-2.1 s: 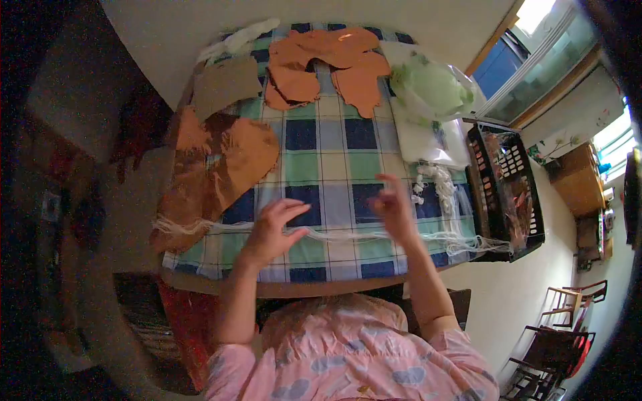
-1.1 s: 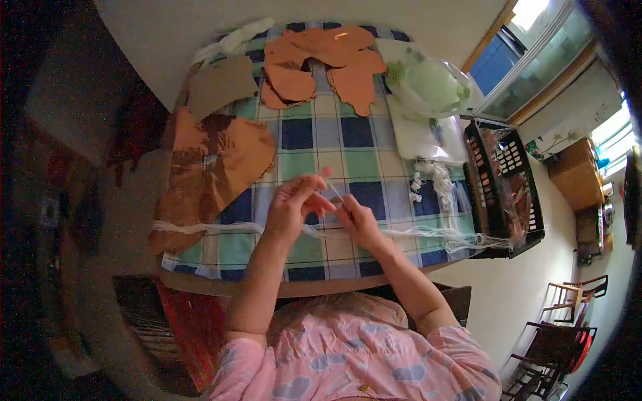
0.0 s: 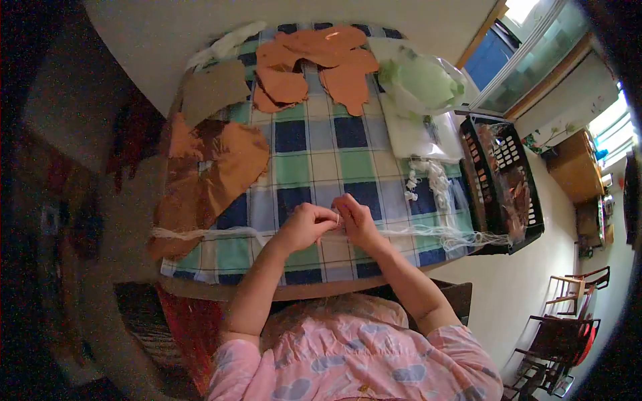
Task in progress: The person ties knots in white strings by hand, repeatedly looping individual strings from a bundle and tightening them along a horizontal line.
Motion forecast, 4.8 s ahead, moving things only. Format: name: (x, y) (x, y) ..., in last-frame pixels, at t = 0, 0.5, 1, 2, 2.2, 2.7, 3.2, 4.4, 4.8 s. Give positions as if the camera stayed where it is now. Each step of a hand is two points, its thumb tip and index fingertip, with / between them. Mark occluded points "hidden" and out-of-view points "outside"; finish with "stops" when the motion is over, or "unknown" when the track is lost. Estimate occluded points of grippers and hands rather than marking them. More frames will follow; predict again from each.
white string (wound into a small coil): (337, 215) (325, 192) (322, 194) (318, 214) (305, 205) (308, 229) (324, 240) (338, 219) (341, 241)
left hand: (334, 220)/(340, 218) (323, 199)/(330, 197) (324, 195)/(326, 195) (314, 219)/(316, 213) (309, 218)/(314, 212) (309, 237)/(311, 230) (317, 251)/(323, 244) (338, 232)/(339, 225) (339, 246)/(341, 244)
right hand: (340, 209)/(335, 207) (337, 210)/(335, 210) (336, 210)/(335, 209) (329, 227)/(328, 219) (321, 235)/(316, 227) (321, 244)/(316, 237) (336, 246)/(330, 239) (344, 244)/(343, 240) (348, 249)/(347, 239)

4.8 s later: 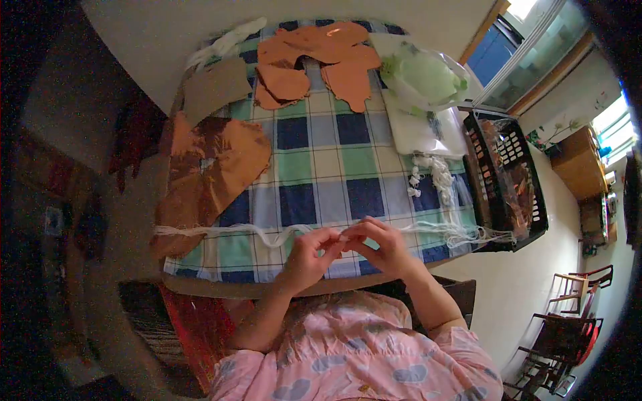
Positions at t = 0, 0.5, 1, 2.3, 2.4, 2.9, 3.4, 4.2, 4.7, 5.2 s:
white string (wound into a small coil): (343, 238) (347, 243) (345, 248) (383, 214) (426, 195) stops
white string (wound into a small coil): hidden hidden hidden hidden hidden hidden hidden (336, 218) (328, 208) (349, 211)
left hand: (341, 243)/(343, 241) (339, 242)/(340, 241) (336, 254)/(335, 248) (372, 236)/(377, 226) (371, 231)/(376, 220) (328, 233)/(326, 230) (333, 235)/(329, 233) (327, 220)/(324, 218) (359, 231)/(365, 215) (366, 234)/(372, 207)
right hand: (350, 246)/(349, 236) (354, 245)/(358, 240) (354, 250)/(354, 246) (390, 219)/(391, 216) (422, 196)/(425, 194) (430, 190)/(434, 187) (360, 216)/(359, 211) (347, 219)/(345, 214) (326, 222)/(324, 206) (338, 217)/(327, 202)

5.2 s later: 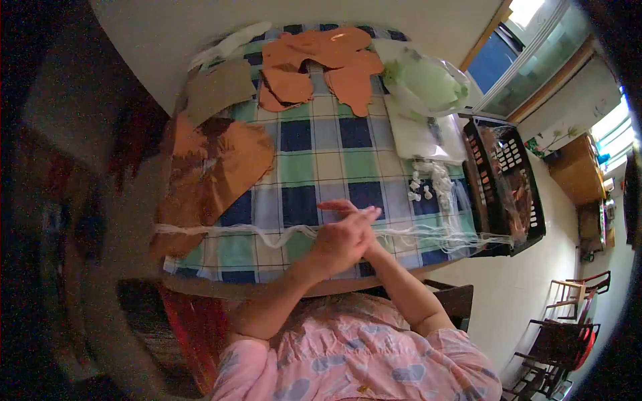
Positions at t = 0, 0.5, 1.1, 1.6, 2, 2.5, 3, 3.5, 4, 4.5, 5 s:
white string (wound into a small coil): (351, 213) (311, 205) (314, 199) (312, 196) (325, 189) (322, 199) (336, 193) (331, 217) (330, 203) (328, 200) (338, 221)
left hand: (367, 235)/(374, 209) (284, 205)/(277, 197) (246, 196)/(263, 194) (296, 199)/(289, 205) (330, 199)/(324, 196) (308, 197)/(304, 195) (343, 200)/(343, 209) (319, 207)/(335, 205) (334, 212)/(329, 199) (330, 221)/(334, 204) (336, 232)/(336, 227)
right hand: (340, 219)/(329, 204) (353, 205)/(346, 214) (351, 204)/(350, 214) (350, 204)/(351, 215) (348, 206)/(346, 214) (349, 205)/(344, 210) (347, 208)/(344, 214) (346, 206)/(345, 213) (347, 206)/(345, 212) (343, 223)/(340, 222) (349, 232)/(346, 215)

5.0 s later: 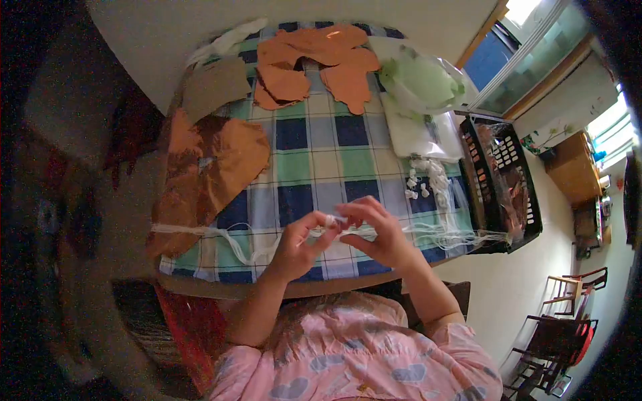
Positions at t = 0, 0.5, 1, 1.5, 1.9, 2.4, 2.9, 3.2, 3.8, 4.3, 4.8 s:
white string (wound into a small coil): (336, 221) (347, 229) (340, 234) (360, 255) (343, 227) (347, 246) (335, 237) (337, 257) (358, 268) (437, 173) (415, 177)
bundle of long white strings: (351, 232) (351, 232) (351, 232) (351, 232) (351, 232) (351, 232) (351, 232) (351, 232) (351, 232) (351, 232) (326, 254)
left hand: (334, 232)/(333, 227) (341, 243)/(343, 229) (319, 219)/(327, 215) (350, 265)/(353, 257) (335, 231)/(336, 228) (336, 244)/(340, 244) (327, 240)/(328, 239) (328, 258)/(328, 254) (347, 278)/(347, 274) (324, 282)/(324, 280) (240, 244)/(243, 226)
right hand: (347, 231)/(344, 215) (350, 238)/(352, 229) (356, 247)/(353, 240) (359, 241)/(354, 244) (338, 249)/(342, 228) (351, 231)/(353, 226) (337, 256)/(336, 254) (339, 259)/(341, 252) (367, 262)/(369, 258) (436, 172)/(437, 169) (418, 188)/(413, 180)

